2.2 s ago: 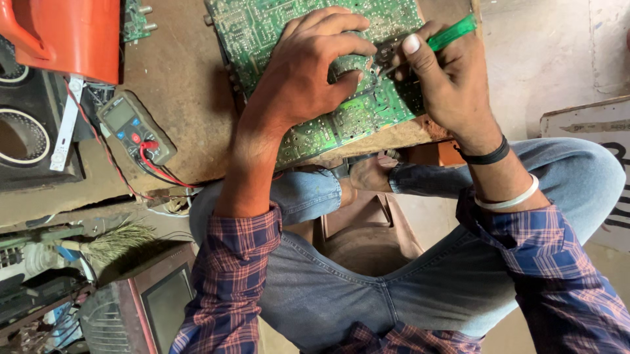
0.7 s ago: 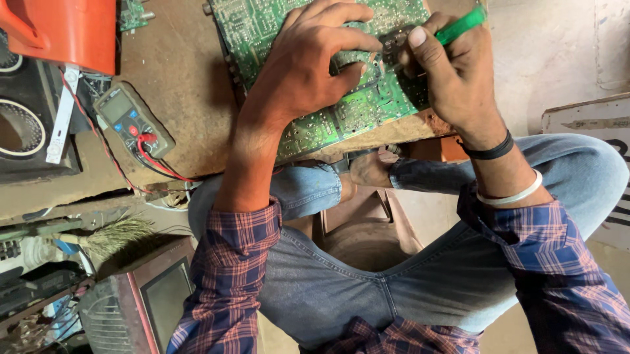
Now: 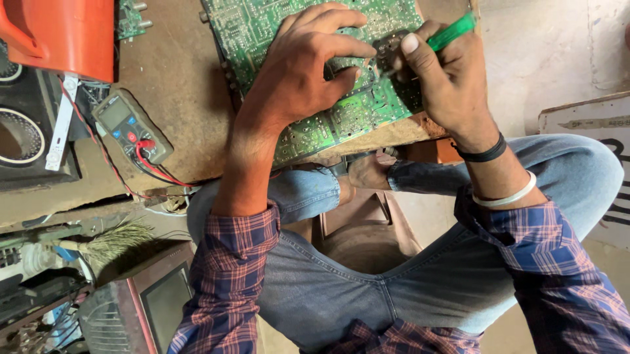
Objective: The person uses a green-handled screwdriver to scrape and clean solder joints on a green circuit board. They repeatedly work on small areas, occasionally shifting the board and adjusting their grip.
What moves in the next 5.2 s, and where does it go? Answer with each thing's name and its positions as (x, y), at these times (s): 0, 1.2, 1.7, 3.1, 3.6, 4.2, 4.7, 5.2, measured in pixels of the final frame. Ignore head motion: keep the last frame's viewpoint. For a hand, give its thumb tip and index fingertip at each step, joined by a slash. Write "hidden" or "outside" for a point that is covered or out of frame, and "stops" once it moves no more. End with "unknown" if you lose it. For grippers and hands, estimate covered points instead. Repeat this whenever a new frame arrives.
green-handled screwdriver: (434, 43) (435, 46) (436, 46) (434, 46) (435, 40) (440, 32) (434, 38) (432, 39)
right hand: (410, 40)/(406, 66) (408, 41)/(408, 66) (408, 42)/(407, 65) (407, 42)/(405, 64) (410, 35)/(408, 57) (416, 29)/(411, 47) (410, 34)/(405, 51) (409, 34)/(403, 52)

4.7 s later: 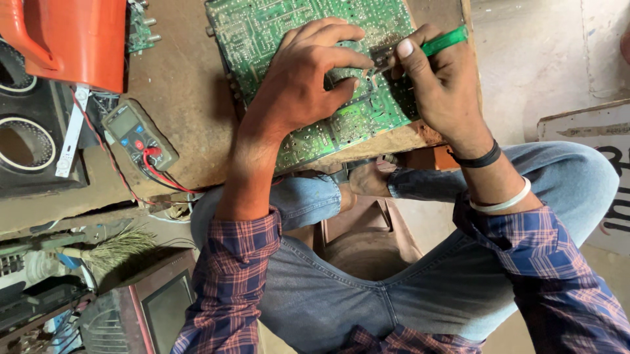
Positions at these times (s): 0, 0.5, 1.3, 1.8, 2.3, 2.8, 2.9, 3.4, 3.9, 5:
green-handled screwdriver: (426, 49) (424, 51) (422, 53) (423, 52) (422, 53) (421, 53) (419, 55) (419, 55) (423, 51) (418, 68)
right hand: (403, 45)/(399, 61) (402, 46)/(397, 62) (399, 51)/(398, 65) (402, 48)/(399, 65) (399, 48)/(398, 65) (396, 50)/(398, 65) (396, 49)/(399, 64) (397, 50)/(399, 65) (401, 47)/(398, 64) (393, 68)/(392, 80)

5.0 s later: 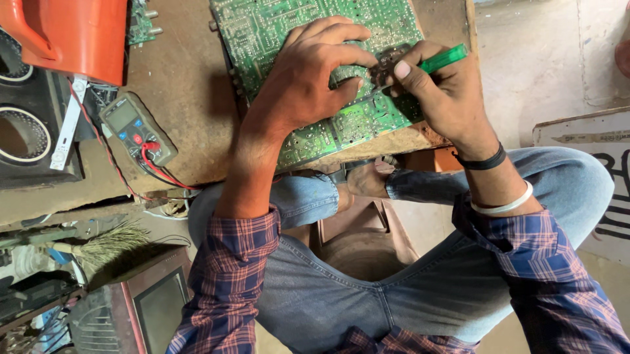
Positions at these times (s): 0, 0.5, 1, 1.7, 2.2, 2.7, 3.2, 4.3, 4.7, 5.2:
green-handled screwdriver: (426, 67) (428, 63) (430, 63) (426, 63) (403, 71) (398, 83) (395, 82) (420, 60) stops
left hand: (357, 84)/(369, 61) (356, 83)/(368, 63) (356, 84)/(368, 63) (354, 86)/(367, 65) (354, 90)/(365, 64) (352, 92)/(358, 73) stops
right hand: (401, 67)/(399, 79) (403, 60)/(401, 74) (402, 62)/(402, 76) (400, 61)/(399, 75) (388, 76)/(383, 68) (376, 95)/(372, 78) (377, 93)/(374, 80) (384, 74)/(395, 73) stops

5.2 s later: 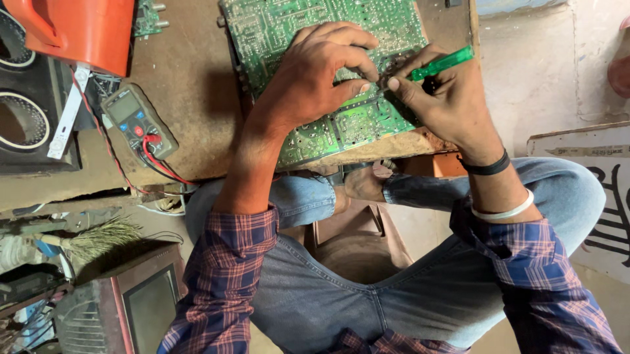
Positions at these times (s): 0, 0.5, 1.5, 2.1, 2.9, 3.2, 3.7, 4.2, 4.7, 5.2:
green-handled screwdriver: (430, 69) (442, 74) (454, 63) (441, 86) (441, 88) (451, 85) (453, 92) (438, 93) (441, 86) (437, 85)
right hand: (392, 80)/(402, 80) (416, 75)/(402, 77) (437, 54)/(425, 46) (423, 87)/(402, 90) (430, 82)/(406, 96) (428, 84)/(406, 98) (420, 91)/(403, 97) (415, 95)/(399, 95) (422, 84)/(403, 92) (415, 82)/(400, 92)

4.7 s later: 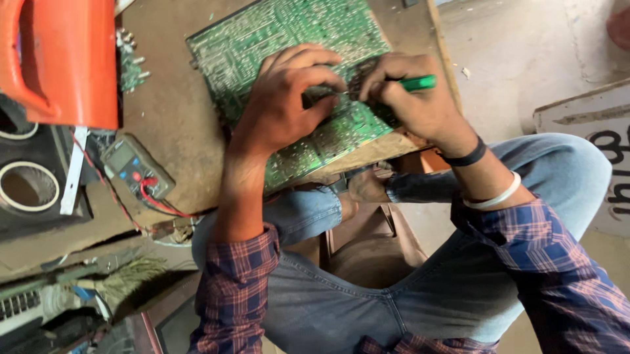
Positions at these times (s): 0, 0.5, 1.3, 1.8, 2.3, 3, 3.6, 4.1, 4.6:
green-handled screwdriver: (402, 86) (400, 85) (397, 90) (397, 91) (392, 88) stops
left hand: (334, 102)/(336, 87) (322, 96)/(328, 89) (321, 94)/(327, 84) (322, 95)/(327, 82) (323, 95)/(328, 82) (315, 88)/(326, 81) stops
right hand: (382, 87)/(368, 97) (378, 86)/(366, 97) (375, 89)/(368, 101) (376, 91)/(368, 103) (371, 87)/(364, 98) (367, 83)/(362, 91) stops

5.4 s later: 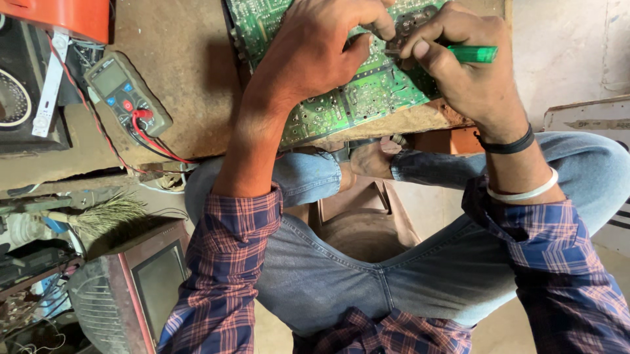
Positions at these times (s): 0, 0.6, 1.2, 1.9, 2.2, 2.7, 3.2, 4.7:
green-handled screwdriver: (450, 53) (449, 51) (450, 48) (450, 54) (453, 50) (453, 49) (435, 36) (448, 42)
left hand: (367, 38)/(383, 29) (366, 38)/(383, 28) (362, 35)/(383, 31) (355, 29)/(379, 33) (355, 29)/(383, 30) (355, 28)/(381, 31) (351, 26)/(381, 3) (352, 29)/(376, 2)
right hand: (426, 44)/(413, 52) (420, 40)/(413, 48) (424, 42)/(417, 48) (425, 49)/(420, 53) (428, 52)/(419, 54) (432, 46)/(421, 51) (415, 37)/(425, 25) (421, 39)/(405, 30)

